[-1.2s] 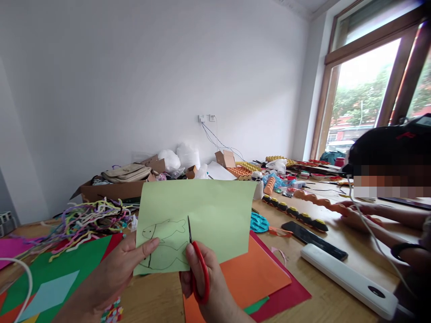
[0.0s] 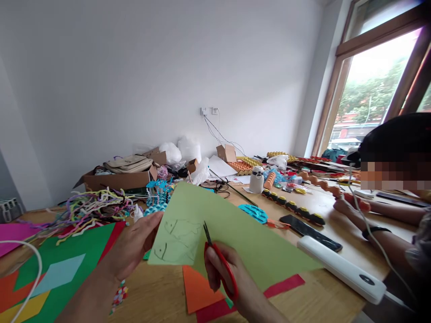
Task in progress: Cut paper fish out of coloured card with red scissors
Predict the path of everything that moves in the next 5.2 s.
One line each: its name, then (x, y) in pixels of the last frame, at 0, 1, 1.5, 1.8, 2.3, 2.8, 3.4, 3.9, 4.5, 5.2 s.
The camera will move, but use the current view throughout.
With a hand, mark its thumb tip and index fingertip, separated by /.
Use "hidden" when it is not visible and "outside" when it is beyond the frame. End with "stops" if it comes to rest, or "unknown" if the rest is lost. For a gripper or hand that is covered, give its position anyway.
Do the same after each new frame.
red-handled scissors: (218, 262) (210, 268) (201, 266) (201, 267) (201, 264) (203, 261) (203, 258) (205, 256) (206, 254) (214, 251)
large light green card sheet: (226, 235) (196, 253) (196, 249) (196, 249) (197, 252) (197, 254) (196, 255) (194, 259) (195, 261) (202, 269)
small green card piece with fish drawings: (175, 240) (169, 218) (167, 216) (168, 216) (169, 220) (172, 222) (174, 224) (176, 228) (179, 231) (188, 238)
left hand: (161, 213)/(173, 213) (180, 222)/(182, 214) (175, 221)/(179, 218) (175, 222)/(180, 219) (175, 224)/(181, 220) (178, 227)/(181, 220) (180, 228)/(183, 219) (182, 233)/(187, 222) (184, 238)/(189, 233) (194, 245)/(198, 239)
right hand: (207, 245)/(211, 268) (194, 253)/(202, 274) (194, 248)/(188, 271) (193, 250)/(190, 274) (193, 246)/(189, 267) (193, 243)/(189, 263) (193, 241)/(191, 261) (194, 240)/(194, 260) (195, 239)/(198, 258) (202, 235)/(204, 255)

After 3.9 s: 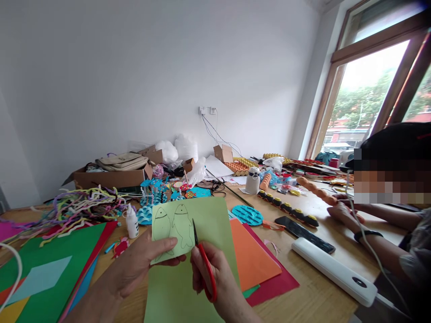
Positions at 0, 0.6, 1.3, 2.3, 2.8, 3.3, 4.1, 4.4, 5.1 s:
red-handled scissors: (203, 261) (204, 258) (212, 256) (215, 248) (222, 244) (236, 229) (235, 235) (232, 241) hidden
large light green card sheet: (192, 264) (193, 266) (199, 275) (199, 287) (202, 303) (202, 303) (193, 303) (180, 295) (185, 282)
small green card piece with fish drawings: (173, 231) (176, 234) (185, 241) (192, 248) (198, 247) (225, 234) (233, 247) hidden hidden
left hand: (180, 236)/(185, 224) (182, 241)/(187, 236) (191, 248)/(195, 242) (199, 256)/(202, 248) (205, 258)/(201, 260) (172, 267)/(175, 261) (163, 271)/(169, 261) (165, 245)/(169, 225) (170, 232)/(172, 218)
right hand: (192, 244)/(191, 265) (194, 242)/(195, 262) (201, 239)/(201, 259) (204, 233)/(204, 252) (209, 246)/(215, 241) (233, 229)/(233, 229) (231, 230)/(233, 233) (222, 231)/(222, 242) unknown

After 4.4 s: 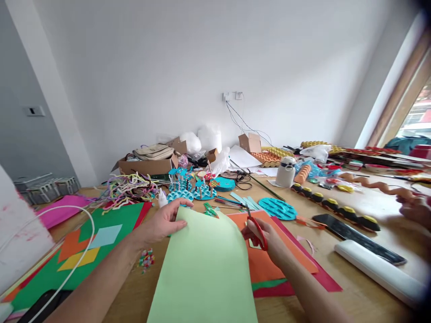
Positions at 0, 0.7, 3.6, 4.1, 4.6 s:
red-handled scissors: (256, 230) hidden (154, 229) (155, 218) (156, 208)
large light green card sheet: (203, 267) (207, 255) (97, 238) (108, 236) (121, 227)
left hand: (190, 223)/(193, 207) (193, 212)/(195, 201) (92, 222)/(92, 223) (96, 217)/(89, 228) (104, 231)/(102, 231)

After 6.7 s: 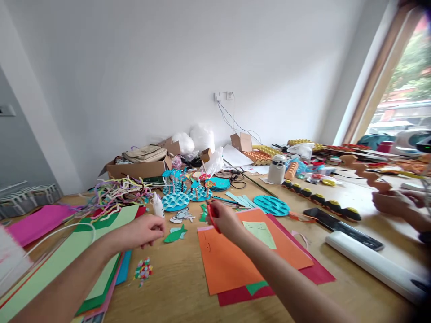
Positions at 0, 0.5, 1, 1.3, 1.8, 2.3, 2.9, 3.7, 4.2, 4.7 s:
red-handled scissors: (211, 214) (261, 217) (256, 216) (252, 216) (245, 216) (243, 218) (215, 204) (211, 220) (212, 217) (209, 233)
small green card piece with fish drawings: (260, 234) (260, 234) (260, 234) (260, 234) (260, 234) (257, 240) (194, 219) (185, 223) (186, 213) (166, 196)
left hand: (161, 235)/(159, 240) (215, 275)/(216, 288) (225, 303)/(231, 312) (223, 298)/(229, 309) (222, 302)/(231, 306) (221, 305)/(232, 307) (197, 217)/(194, 208) (184, 219)/(183, 215) (193, 223)/(191, 225) (175, 205)/(171, 208)
right hand: (207, 218)/(207, 216) (260, 221)/(261, 217) (256, 219)/(255, 215) unknown

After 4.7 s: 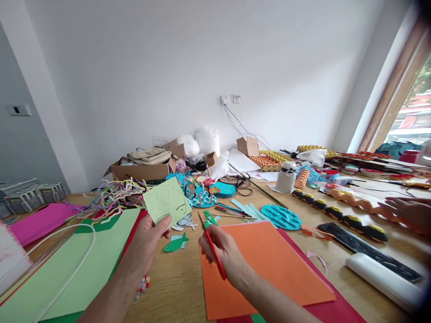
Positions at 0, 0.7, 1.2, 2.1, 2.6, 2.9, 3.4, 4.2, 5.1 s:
red-handled scissors: (212, 248) (210, 264) (210, 265) (210, 264) (210, 265) (210, 265) (208, 262) (210, 262) (214, 268)
small green card piece with fish drawings: (167, 204) (183, 212) (185, 213) (185, 211) (189, 215) (188, 215) (189, 215) (194, 221) (198, 224)
left hand: (176, 215)/(172, 217) (192, 224)/(189, 214) (193, 226)/(189, 213) (192, 225)/(191, 218) (194, 228)/(192, 213) (194, 228)/(191, 211) (195, 226)/(196, 221) (199, 231)/(200, 234) (201, 235)/(203, 239)
right hand: (198, 238)/(206, 246) (197, 256)/(211, 266) (200, 259)/(209, 267) (201, 252)/(210, 266) (202, 255)/(210, 270) (202, 255)/(210, 271) (199, 255)/(209, 272) (199, 251)/(206, 272) (203, 250)/(198, 268)

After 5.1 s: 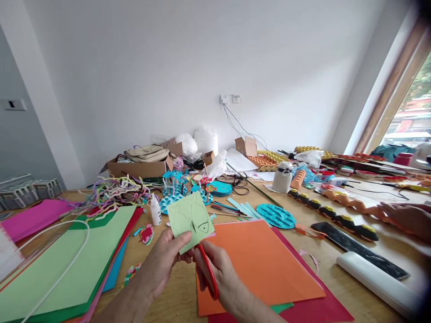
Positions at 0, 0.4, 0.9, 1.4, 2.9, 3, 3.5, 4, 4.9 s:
small green card piece with fish drawings: (191, 221) (189, 221) (188, 222) (172, 213) (189, 230) stops
left hand: (193, 232)/(196, 235) (194, 231)/(196, 232) (190, 226)/(193, 224) (176, 216)/(178, 209) (192, 231)/(198, 221) stops
right hand: (195, 246)/(189, 264) (193, 245)/(192, 265) (194, 249)/(191, 264) (194, 258)/(200, 272) (193, 249)/(197, 269) stops

